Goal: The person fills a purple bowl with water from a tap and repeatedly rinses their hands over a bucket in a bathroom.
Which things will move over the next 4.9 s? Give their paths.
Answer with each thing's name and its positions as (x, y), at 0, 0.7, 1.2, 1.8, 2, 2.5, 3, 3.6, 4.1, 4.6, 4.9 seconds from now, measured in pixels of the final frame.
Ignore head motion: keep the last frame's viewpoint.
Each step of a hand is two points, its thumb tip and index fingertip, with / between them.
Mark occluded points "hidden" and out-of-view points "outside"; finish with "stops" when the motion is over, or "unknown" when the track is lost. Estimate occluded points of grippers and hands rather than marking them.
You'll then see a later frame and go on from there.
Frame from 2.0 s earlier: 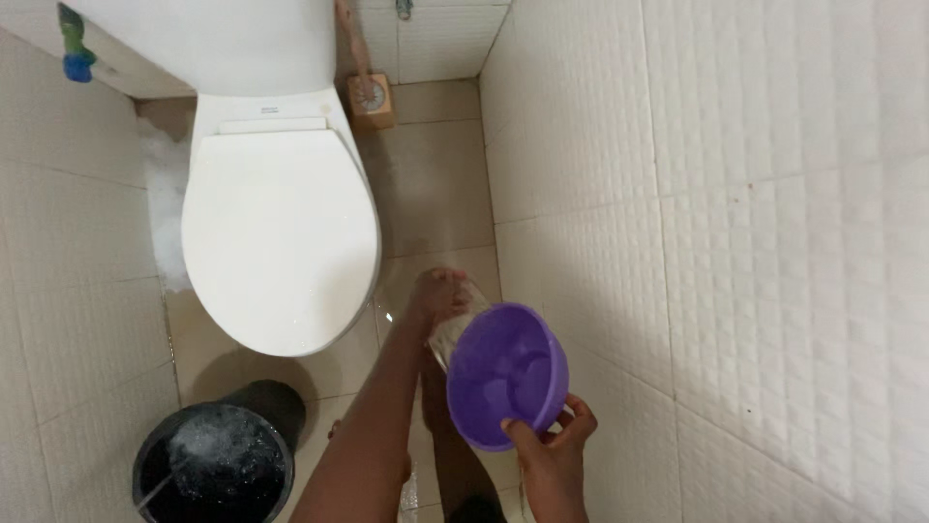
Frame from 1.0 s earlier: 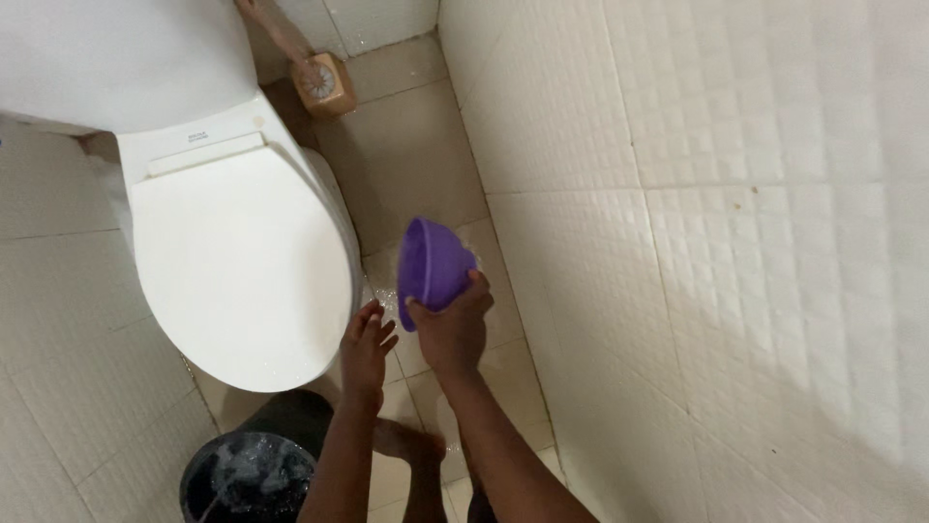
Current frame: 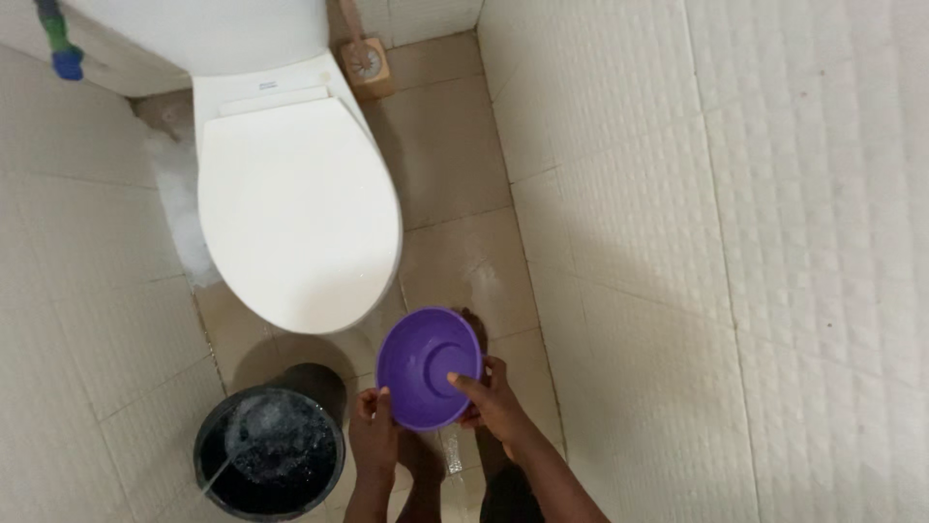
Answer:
purple plastic bowl: (430, 368) (272, 501) (260, 454) (290, 490) (337, 481) (495, 193) outside (558, 325) (593, 352) (595, 454) (577, 481)
left hand: (384, 388)/(390, 389) outside (281, 478)/(264, 480) outside (299, 518)/outside (398, 423)/(391, 400) (423, 441)/(412, 423) (440, 450)/(435, 441) (410, 478)/(409, 465) outside/(392, 513) outside
right hand: (450, 373)/(484, 360) outside/(374, 492) outside/(389, 503) (361, 513)/(378, 494) (361, 522)/(391, 470) (504, 240)/(494, 233) outside (562, 382)/(544, 371) (606, 393)/(569, 387) (597, 512)/(575, 493) outside/(571, 506)

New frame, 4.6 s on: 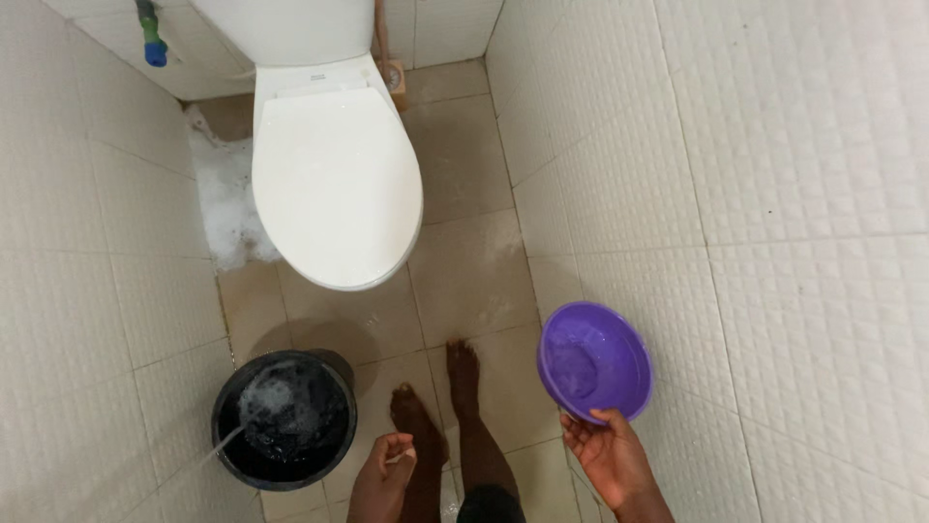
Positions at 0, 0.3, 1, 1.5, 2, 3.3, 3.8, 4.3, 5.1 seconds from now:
purple plastic bowl: (594, 363) (578, 407) (404, 337) (380, 356) (331, 434) (286, 420) (235, 451) (60, 378) outside
left hand: (411, 444)/(409, 440) (405, 457)/(402, 455) (360, 484)/(362, 477) (342, 488)/(345, 477) (288, 491)/(302, 489) (270, 446)/(254, 450) (217, 499)/(212, 500) (73, 439)/(60, 447) outside
right hand: (597, 408)/(577, 402) (576, 447)/(574, 435) (412, 371)/(444, 342) (398, 390)/(421, 356) (368, 422)/(375, 403) (383, 409)/(391, 399) (283, 373)/(299, 377) (113, 241)/(116, 257) outside

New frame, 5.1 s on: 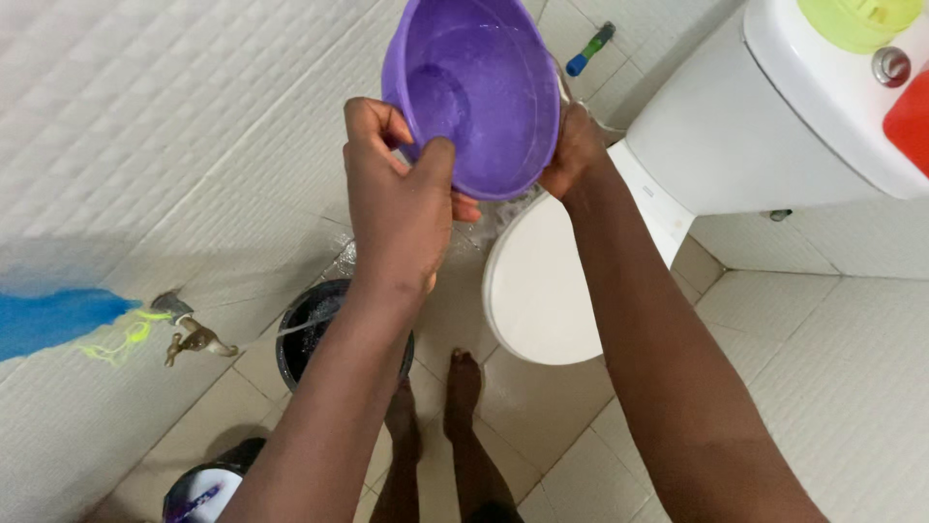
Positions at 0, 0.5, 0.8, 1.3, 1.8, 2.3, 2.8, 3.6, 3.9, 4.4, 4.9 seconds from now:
purple plastic bowl: (472, 90) (415, 115) (401, 179) (409, 298) (444, 340) (418, 294) (415, 332) (521, 259) (579, 227) (592, 213) (551, 279)
left hand: (441, 141)/(406, 130) (382, 173)/(360, 169) (365, 235)/(351, 227) (364, 332)/(359, 332) (412, 368)/(396, 366) (391, 335)/(379, 335) (377, 369)/(372, 372) (393, 370)/(396, 372) (390, 384)/(394, 388) (391, 397)/(401, 404) (395, 423)/(407, 422)
right hand: (537, 94)/(507, 93) (618, 10)/outside (625, 38)/(583, 24) (499, 263)/(481, 266) (496, 283)/(476, 292) (544, 208)/(528, 197) (485, 294)/(467, 286) (512, 283)/(539, 280) (563, 239)/(594, 251) (583, 242)/(578, 247) (540, 288)/(565, 294)

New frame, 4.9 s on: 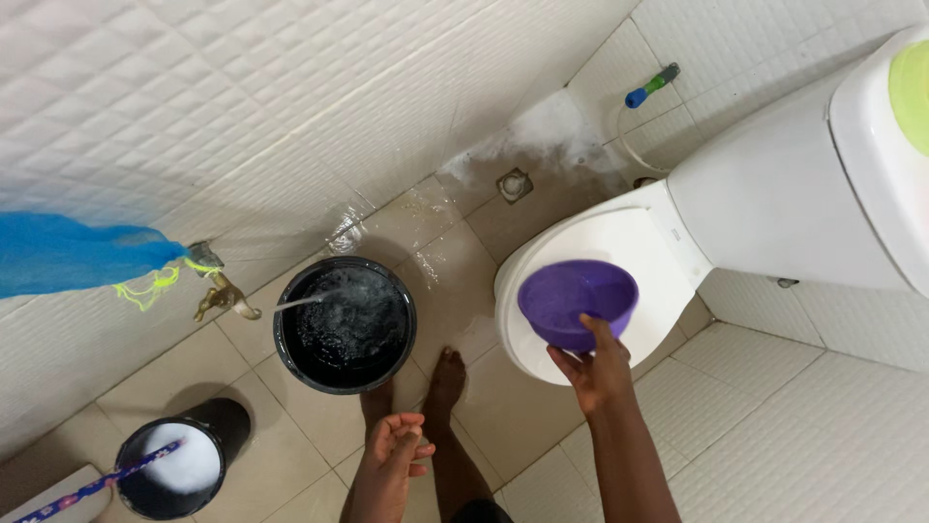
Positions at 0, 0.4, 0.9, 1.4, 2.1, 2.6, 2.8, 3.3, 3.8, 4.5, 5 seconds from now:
purple plastic bowl: (578, 304) (596, 179) (723, 61) (421, 338) (348, 336) stops
left hand: (412, 421)/(419, 420) (403, 426)/(409, 425) (402, 441)/(409, 439) (355, 478)/(364, 479) outside outside outside outside outside outside outside
right hand: (585, 315)/(599, 324) (582, 206)/(640, 211) (634, 154)/(737, 97) (410, 367)/(444, 360) outside/(314, 503) outside outside outside outside outside outside

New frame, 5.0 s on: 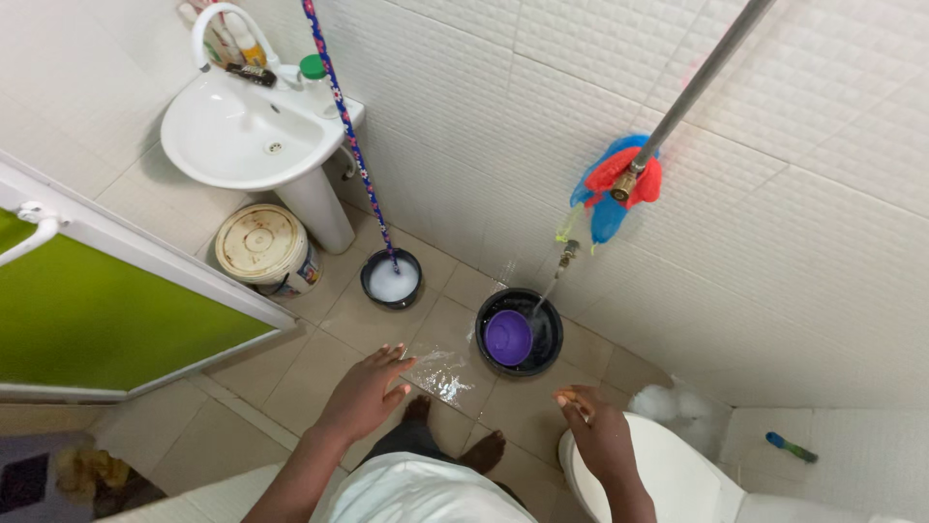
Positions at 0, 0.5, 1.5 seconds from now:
left hand: (407, 391)/(413, 359) (415, 371)/(425, 348) (393, 323)/(407, 310)
right hand: (563, 403)/(562, 393) (578, 447)/(583, 445) (545, 437)/(551, 433)

